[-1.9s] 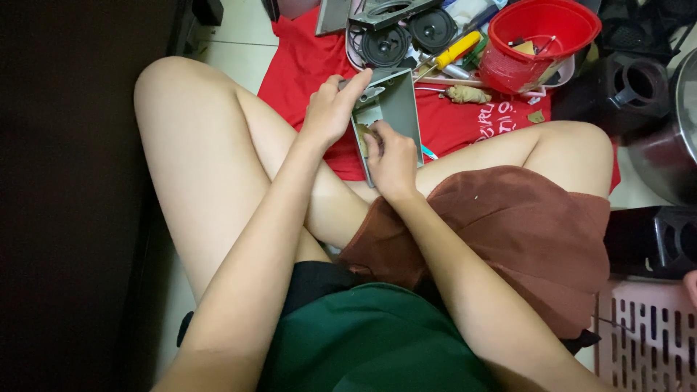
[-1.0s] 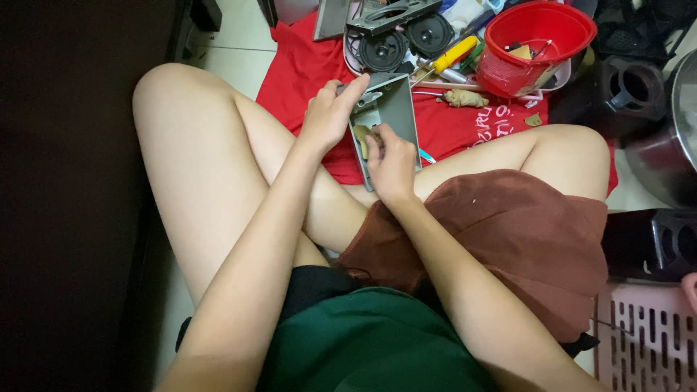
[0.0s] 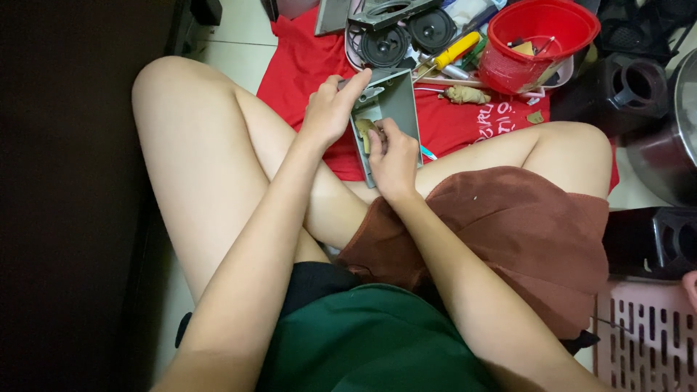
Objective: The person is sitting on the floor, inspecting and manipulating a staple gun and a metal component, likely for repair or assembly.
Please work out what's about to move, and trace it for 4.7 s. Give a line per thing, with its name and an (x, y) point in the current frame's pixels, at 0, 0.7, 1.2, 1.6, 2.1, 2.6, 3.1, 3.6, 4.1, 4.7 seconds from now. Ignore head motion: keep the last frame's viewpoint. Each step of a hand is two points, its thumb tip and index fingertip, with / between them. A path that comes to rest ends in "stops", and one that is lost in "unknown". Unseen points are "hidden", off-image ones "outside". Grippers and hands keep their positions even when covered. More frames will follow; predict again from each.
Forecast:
left hand: (365, 75)/(353, 94) (365, 76)/(350, 90) (365, 75)/(353, 92) (365, 77)/(352, 95) (365, 79)/(347, 88) (366, 77)/(343, 84) (366, 75)/(351, 93) (366, 75)/(354, 95) (366, 75)/(348, 87) (368, 77)/(353, 93)

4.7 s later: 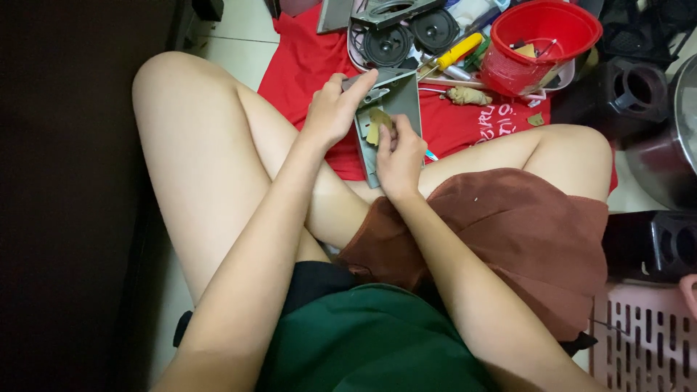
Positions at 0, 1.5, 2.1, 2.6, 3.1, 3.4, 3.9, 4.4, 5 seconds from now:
small brush with tan bristles: (380, 122) (377, 125) (380, 121) (379, 115) (389, 108) (388, 107) (386, 108) (381, 110) (379, 115)
right hand: (385, 131)/(385, 125) (381, 134)/(382, 125) (381, 134)/(387, 97) (374, 137)/(373, 135) (370, 133)/(379, 109) (371, 135)/(380, 111) (371, 128)/(377, 112) (372, 129)/(372, 114) (372, 130)/(367, 119)

